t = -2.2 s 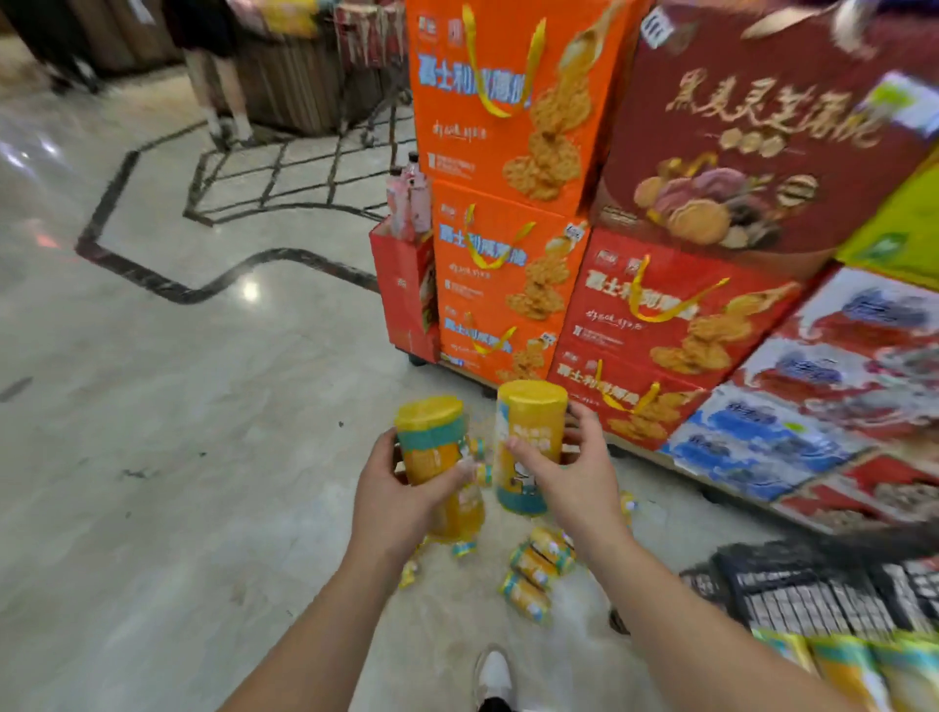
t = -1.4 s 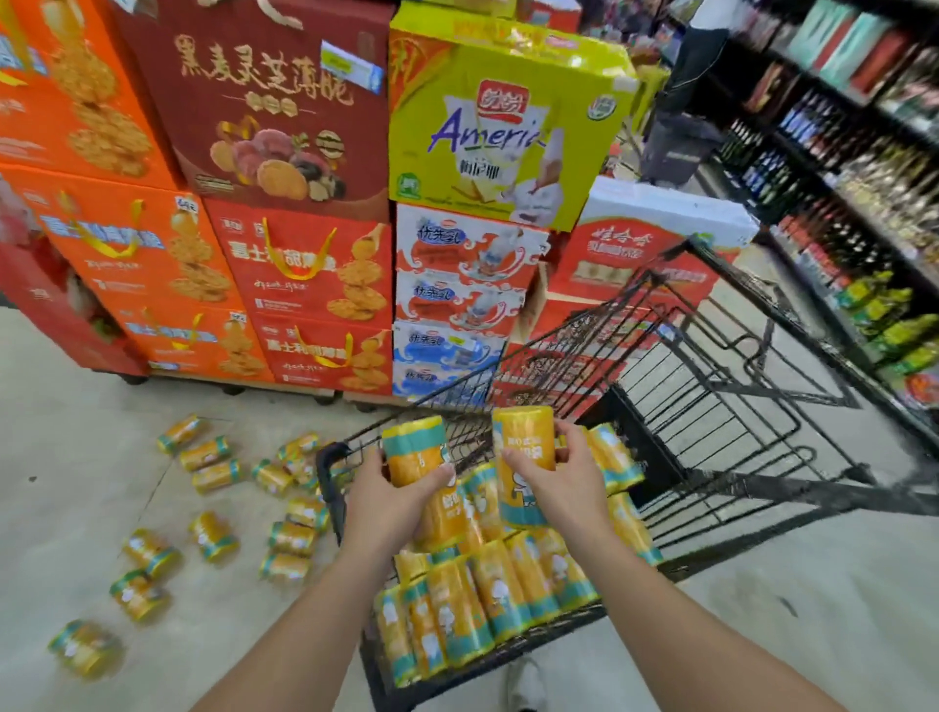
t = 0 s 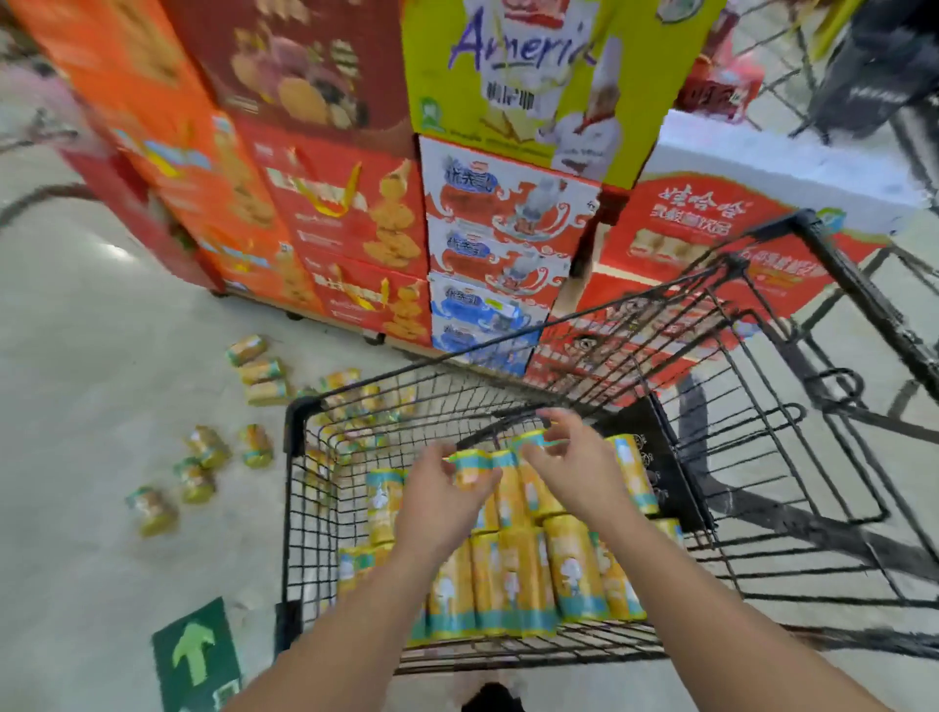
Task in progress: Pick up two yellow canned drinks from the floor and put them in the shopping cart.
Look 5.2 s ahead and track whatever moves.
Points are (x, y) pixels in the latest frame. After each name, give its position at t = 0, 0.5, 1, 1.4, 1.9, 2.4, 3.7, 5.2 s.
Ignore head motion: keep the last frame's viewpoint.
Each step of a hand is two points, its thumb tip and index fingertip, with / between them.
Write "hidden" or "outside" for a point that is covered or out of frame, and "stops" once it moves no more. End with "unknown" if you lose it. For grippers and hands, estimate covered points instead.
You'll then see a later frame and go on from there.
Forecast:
yellow can with teal band: (150, 509) (150, 509) (150, 509) (150, 509) (141, 507) (36, 457) (398, 523) hidden
yellow can with teal band: (194, 480) (194, 480) (194, 480) (194, 480) (187, 476) (87, 435) (511, 513) hidden
left hand: (498, 466)/(457, 448) outside outside (68, 481)/(51, 480) (152, 501)/(122, 499) (44, 453)/(7, 439) (424, 548)/(371, 461) (38, 517)/(20, 475)
right hand: (519, 442)/(536, 413) outside outside (120, 466)/(135, 444) (174, 487)/(193, 457) (62, 447)/(97, 407) (466, 536)/(543, 490) (143, 445)/(206, 381)

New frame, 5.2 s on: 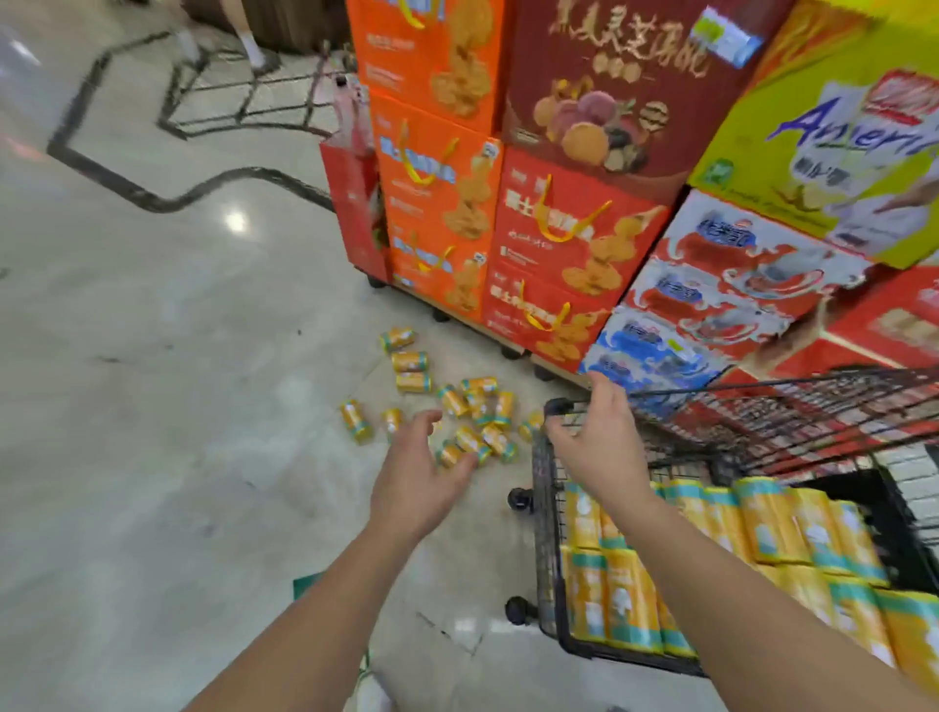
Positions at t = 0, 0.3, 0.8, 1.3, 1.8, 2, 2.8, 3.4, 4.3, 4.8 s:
yellow can with teal band: (355, 421) (355, 421) (355, 421) (355, 421) (351, 412) (346, 385) (391, 342) (653, 564) (679, 599) hidden
yellow can with teal band: (393, 423) (393, 423) (393, 423) (393, 423) (388, 416) (382, 384) (440, 340) (767, 577) (873, 604) hidden
left hand: (475, 453)/(443, 415) (315, 391)/(287, 367) (327, 351)/(310, 343) (355, 411)/(336, 404) (359, 409)/(342, 400) (355, 382)/(340, 367) (408, 347)/(380, 296) (697, 596)/(633, 511) (719, 596)/(647, 549) (529, 411)/(482, 366)
right hand: (549, 414)/(591, 372) (391, 393)/(423, 355) (372, 366)/(392, 353) (385, 420)/(403, 406) (381, 418)/(399, 404) (371, 387)/(395, 372) (415, 340)/(467, 317) (748, 580)/(815, 559) (859, 609)/(902, 590) (597, 410)/(644, 377)

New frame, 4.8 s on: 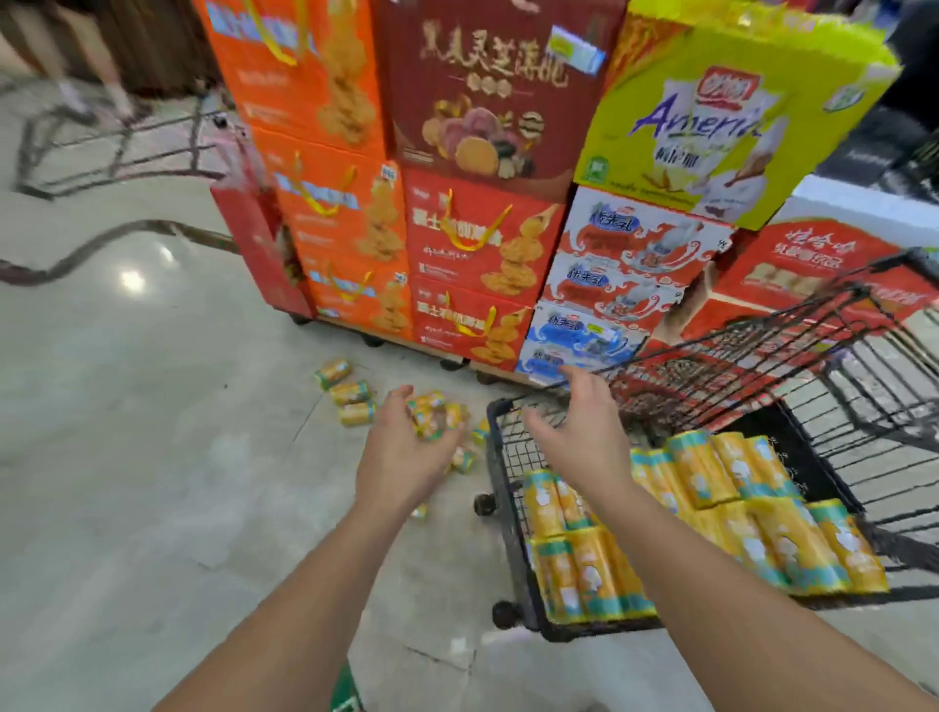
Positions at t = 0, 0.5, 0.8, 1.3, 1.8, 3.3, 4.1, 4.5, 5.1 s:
yellow can with teal band: (415, 477) (415, 477) (415, 477) (415, 477) (413, 482) (441, 415) (734, 529) (733, 540) hidden
yellow can with teal band: (406, 503) (406, 503) (406, 503) (406, 503) (399, 506) (552, 404) (793, 532) (767, 532) hidden
left hand: (463, 419)/(413, 385) (284, 384)/(257, 362) (332, 365)/(320, 343) (399, 466)/(410, 451) (397, 487)/(413, 470) (462, 437)/(428, 405) (769, 550)/(712, 532) (761, 542)/(708, 543) (532, 445)/(501, 435)
right hand: (527, 404)/(563, 365) (356, 402)/(388, 375) (368, 398)/(390, 383) (394, 513)/(411, 493) (401, 515)/(406, 500) (525, 407)/(569, 388) (781, 529)/(813, 524) (759, 534)/(785, 522) (595, 404)/(614, 384)

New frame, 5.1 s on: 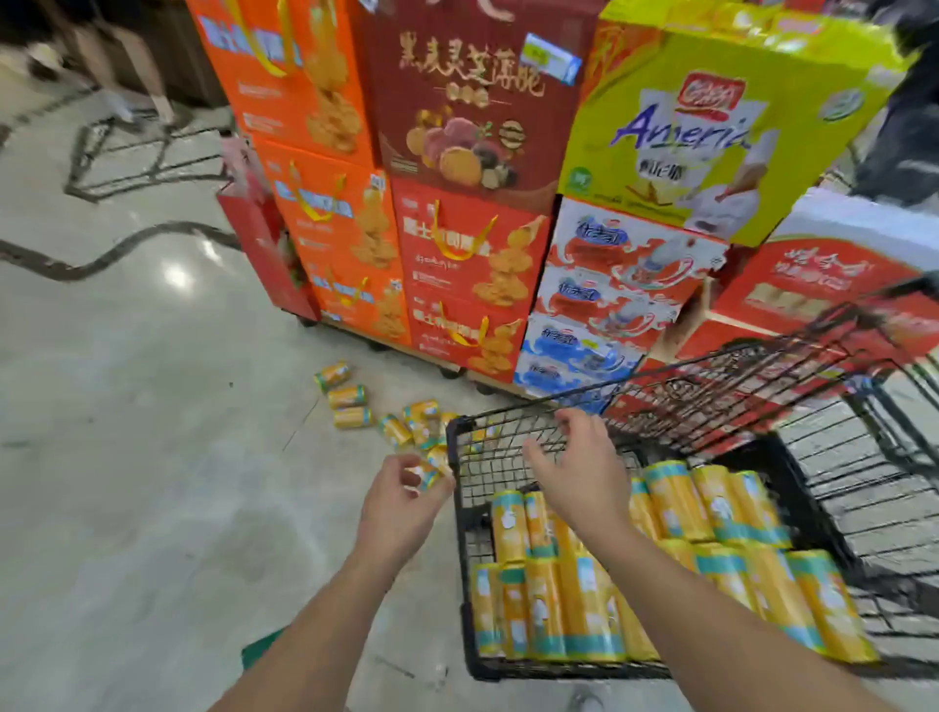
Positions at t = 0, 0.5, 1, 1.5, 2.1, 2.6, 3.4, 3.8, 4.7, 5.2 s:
yellow can with teal band: (416, 468) (416, 468) (416, 468) (422, 472) (402, 450) (387, 331) (513, 478) (498, 491) (505, 489) hidden
yellow can with teal band: (444, 463) (444, 463) (444, 463) (441, 461) (436, 441) (433, 302) (624, 466) (551, 479) (533, 496) hidden
left hand: (453, 474)/(425, 461) (278, 428)/(262, 403) (371, 423)/(377, 403) (407, 474)/(425, 459) (392, 456)/(403, 437) (390, 339)/(384, 314) (530, 480)/(492, 462) (521, 490)/(482, 489) (524, 491)/(496, 467) (275, 313)/(256, 285)
right hand: (528, 434)/(556, 413) (346, 412)/(379, 393) (405, 430)/(424, 422) (437, 470)/(446, 450) (428, 447)/(444, 433) (410, 304)/(442, 295) (594, 463)/(653, 453) (533, 477)/(571, 464) (538, 473)/(556, 459) (364, 313)/(397, 294)

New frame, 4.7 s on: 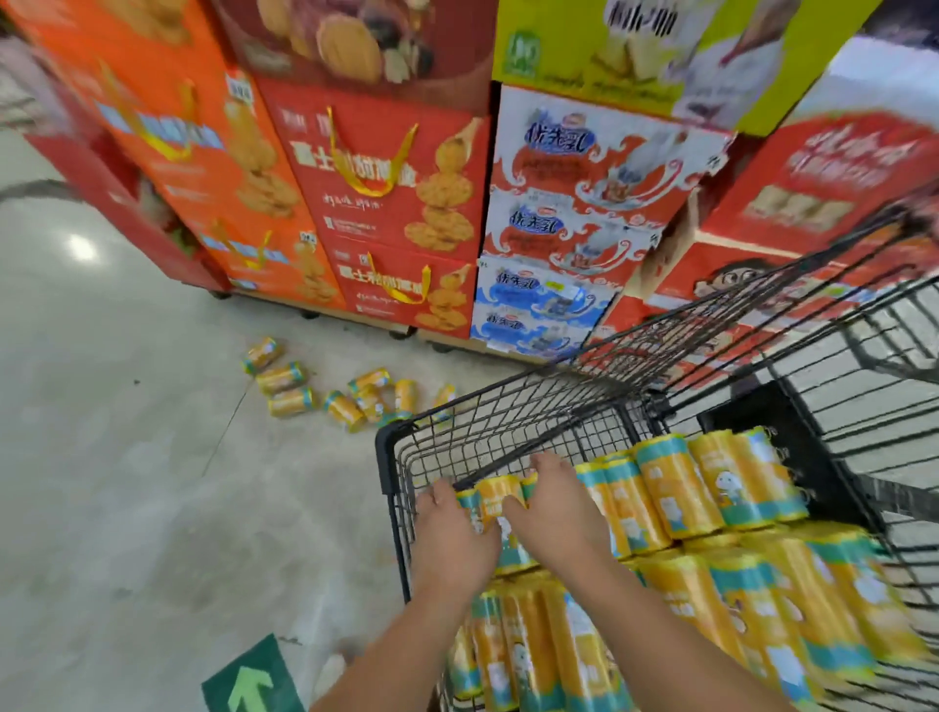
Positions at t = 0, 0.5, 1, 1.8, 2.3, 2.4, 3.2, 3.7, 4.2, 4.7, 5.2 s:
yellow can with teal band: (405, 398) (405, 398) (405, 398) (408, 394) (408, 385) (396, 370) (358, 292) (481, 519) (476, 513) hidden hidden
yellow can with teal band: (445, 399) (445, 399) (445, 399) (445, 399) (430, 387) (417, 375) (417, 267) (544, 488) (529, 493) hidden hidden
left hand: (491, 514)/(451, 483) outside (211, 317)/(200, 292) (412, 401)/(396, 383) (413, 388)/(407, 360) (400, 374)/(397, 343) (377, 307)/(340, 219) (507, 523)/(453, 465) (491, 515)/(445, 470) (310, 272)/(305, 243) (302, 382)/(311, 356)
right hand: (506, 493)/(529, 465) (169, 314)/(234, 269) (301, 337)/(341, 326) (428, 404)/(457, 402) (416, 388)/(448, 384) (402, 373)/(435, 371) (379, 290)/(466, 233) (523, 505)/(576, 458) (524, 491)/(565, 463) (341, 240)/(363, 214) (342, 384)/(363, 367)

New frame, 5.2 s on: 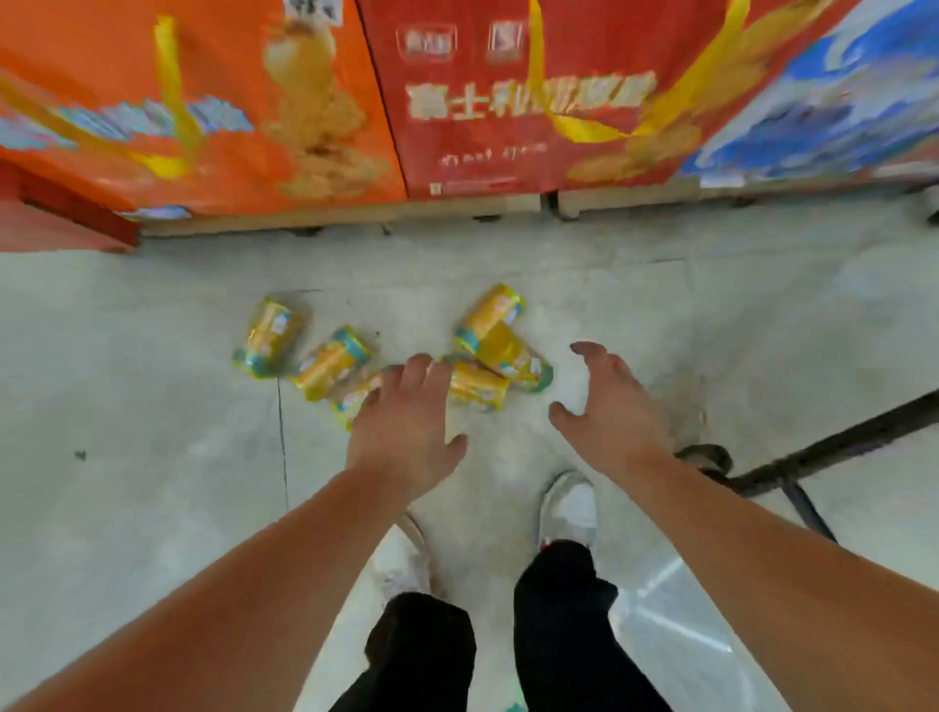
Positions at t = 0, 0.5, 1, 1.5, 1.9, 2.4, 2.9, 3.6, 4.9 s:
yellow can with teal band: (474, 385) (475, 385) (581, 402) hidden hidden hidden hidden hidden hidden
yellow can with teal band: (515, 358) (508, 354) (700, 331) hidden hidden hidden hidden hidden hidden
left hand: (468, 430)/(448, 358) (460, 398)/(478, 367) (624, 434)/(554, 367) unknown
right hand: (553, 400)/(571, 341) (511, 382)/(521, 336) (664, 395)/(735, 306) unknown

